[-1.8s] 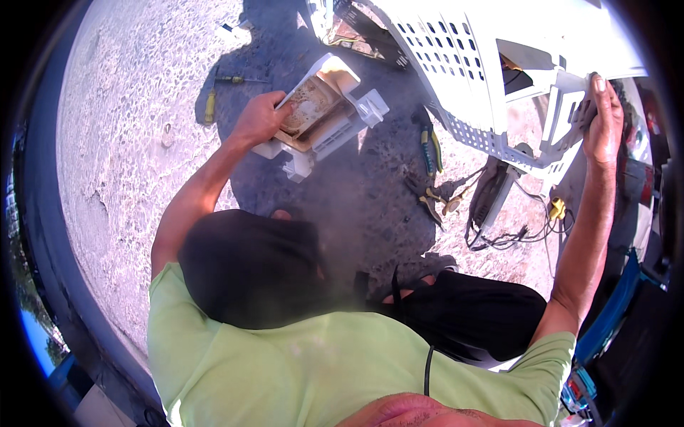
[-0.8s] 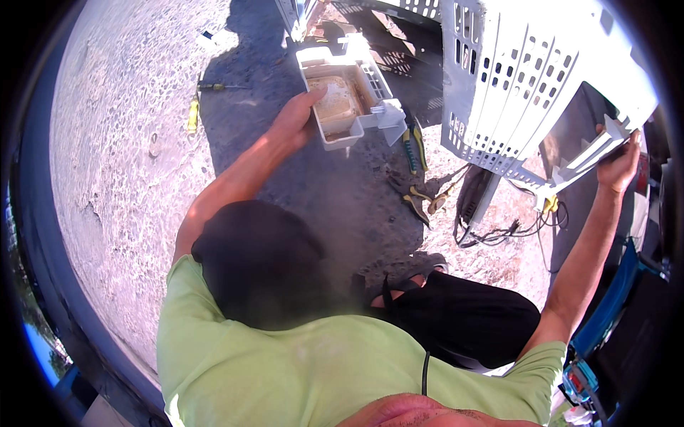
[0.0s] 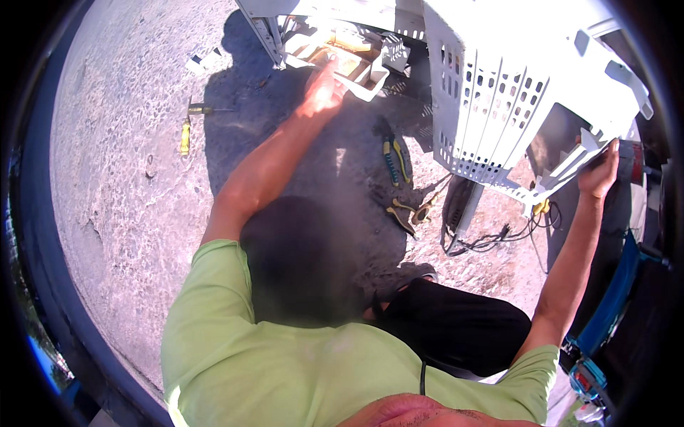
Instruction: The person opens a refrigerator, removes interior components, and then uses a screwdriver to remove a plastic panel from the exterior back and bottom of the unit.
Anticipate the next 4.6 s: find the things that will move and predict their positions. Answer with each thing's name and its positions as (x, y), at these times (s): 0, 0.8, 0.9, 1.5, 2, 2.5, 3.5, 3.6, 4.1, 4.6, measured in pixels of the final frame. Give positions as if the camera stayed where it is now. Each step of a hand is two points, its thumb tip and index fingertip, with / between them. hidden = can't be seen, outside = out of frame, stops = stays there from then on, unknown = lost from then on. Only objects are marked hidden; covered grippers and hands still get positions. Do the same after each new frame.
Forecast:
stained white plastic drip tray: (340, 59) (361, 51) (363, 50) (365, 51) (359, 54) (359, 56) (345, 51) (345, 51) hidden hidden
white vented plastic cover panel: (524, 98) (521, 103) (524, 103) (521, 107) (518, 105) (515, 107) (512, 84) (511, 79) (405, 75) (369, 82)
left hand: (336, 57)/(340, 57) (364, 54)/(366, 69) (364, 55)/(366, 67) (360, 62)/(363, 65) (352, 65)/(354, 67) (351, 63)/(353, 76) (382, 151)/(413, 132) (390, 162)/(406, 139) (271, 114)/(292, 95) (305, 59)/(319, 50)
right hand: (616, 148)/(601, 126) (612, 153)/(596, 133) (613, 154)/(597, 134) (608, 152)/(594, 132) (606, 150)/(592, 131) (608, 147)/(593, 130) (611, 139)/(594, 114) (605, 133)/(588, 114) (549, 119)/(525, 105) (516, 102)/(494, 91)

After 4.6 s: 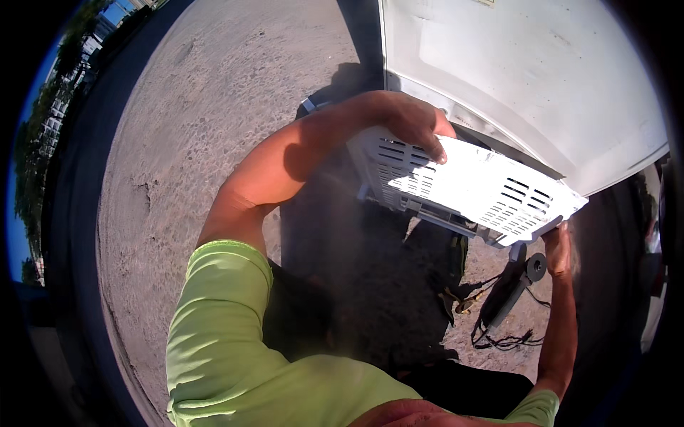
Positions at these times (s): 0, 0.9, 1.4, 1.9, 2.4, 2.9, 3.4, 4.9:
white vented plastic cover panel: (465, 187) (470, 169) (468, 163) (473, 164) (464, 160) (464, 160) (470, 159) (472, 161)
left hand: (439, 160)/(444, 153) (394, 123)/(387, 117) (402, 117)/(388, 107) (401, 114)/(387, 98) (392, 110)/(381, 95) (394, 112)/(380, 96) (397, 114)/(383, 96) (375, 96)/(364, 86)
right hand: (564, 223)/(550, 210) (559, 212)/(550, 200) (560, 212)/(551, 199) (547, 210)/(539, 206) (541, 212)/(536, 218) (544, 212)/(541, 219) (550, 211)/(543, 217) (551, 207)/(547, 212)

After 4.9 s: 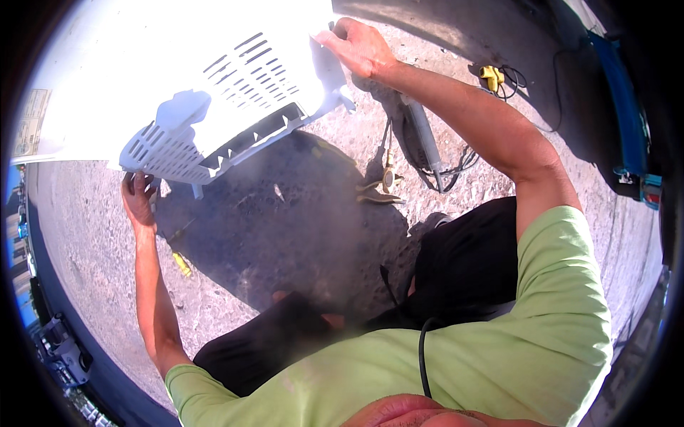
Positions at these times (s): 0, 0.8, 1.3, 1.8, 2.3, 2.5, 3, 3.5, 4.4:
white vented plastic cover panel: (224, 107) (224, 98) (223, 96) (217, 101) (226, 98) (231, 97) (233, 95) (240, 94) (240, 95)
left hand: (137, 172)/(135, 169) (146, 162)/(138, 160) (149, 160)/(138, 160) (143, 163)/(138, 165) (152, 153)/(147, 153) (142, 152)/(145, 153) (139, 147)/(137, 143) (146, 147)/(139, 141) (141, 153)/(142, 149)
right hand: (315, 37)/(336, 39) (321, 34)/(343, 34) (321, 29)/(342, 29) (327, 27)/(340, 19) (335, 17)/(351, 26) (345, 14)/(358, 25) (352, 10)/(357, 24) (362, 9)/(362, 21) (371, 2)/(367, 24)

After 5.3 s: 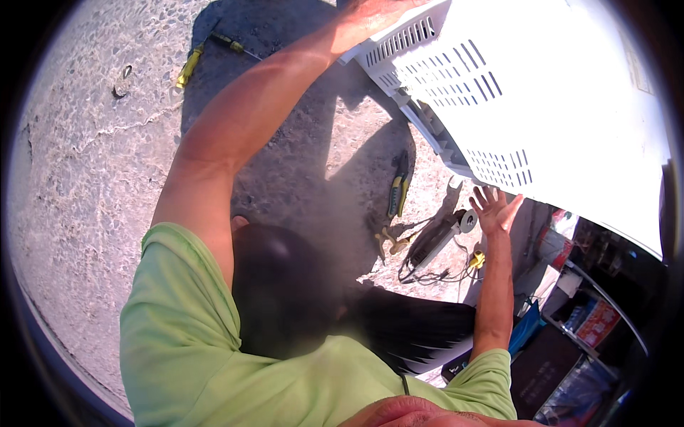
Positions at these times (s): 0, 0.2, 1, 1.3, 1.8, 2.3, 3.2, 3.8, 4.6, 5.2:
white vented plastic cover panel: (457, 109) (456, 108) (460, 110) (461, 113) (459, 118) (445, 118) (468, 119) (540, 206) (484, 162) (485, 150)
left hand: outside outside (378, 37)/(355, 32) (371, 44)/(353, 51) (356, 59)/(343, 60) (339, 83)/(334, 85) outside (626, 185)/(615, 121) (495, 100)/(506, 67) (488, 84)/(500, 52)
right hand: (523, 195)/(496, 183) (524, 192)/(497, 178) (524, 195)/(498, 180) (525, 193)/(497, 179) (527, 193)/(496, 179) (525, 192)/(495, 179) (554, 207)/(531, 186) (576, 223)/(559, 210) (503, 195)/(495, 186) (506, 184)/(496, 181)

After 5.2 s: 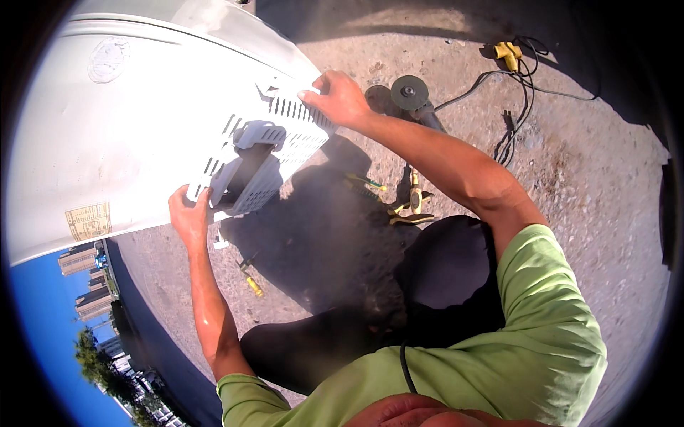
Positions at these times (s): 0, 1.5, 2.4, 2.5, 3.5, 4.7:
white vented plastic cover panel: (260, 155) (252, 154) (247, 172) (248, 173) (263, 148) (267, 143)
left hand: (206, 190)/(189, 188) (199, 193)/(176, 192) (195, 245)/(194, 246) (201, 245)/(199, 244) (201, 214)/(202, 211) (189, 204)/(192, 195)
right hand: (303, 97)/(322, 90) (291, 95)/(321, 93) (306, 85)/(332, 83) (307, 84)/(333, 82) (325, 49)/(339, 58) (336, 38)/(346, 45)

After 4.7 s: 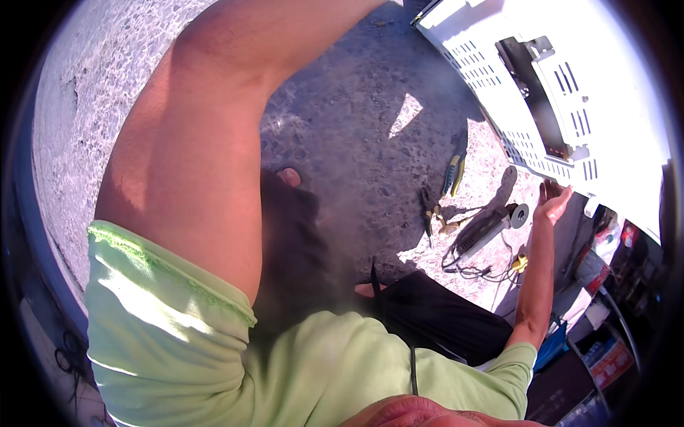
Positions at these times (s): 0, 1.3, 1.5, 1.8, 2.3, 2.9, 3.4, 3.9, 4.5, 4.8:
white vented plastic cover panel: (518, 101) (519, 119) (523, 128) (504, 157) (499, 193) (494, 191) (495, 187) (502, 173) (507, 163) (498, 154)
left hand: outside (501, 16)/(508, 4) (500, 28)/(512, 12) (421, 40)/(408, 33) (406, 41)/(398, 40) (460, 41)/(457, 41) (447, 45)/(430, 41) (423, 48)/(404, 40) (406, 25)/(407, 26) (398, 42)/(398, 41)
right hand: (569, 187)/(558, 182) (580, 202)/(570, 189) (590, 207)/(579, 189) (589, 224)/(587, 208) (574, 241)/(572, 228) (570, 251)/(565, 237) (573, 244)/(569, 230) (572, 236)/(564, 223) (572, 225)/(562, 212) (576, 222)/(570, 206)

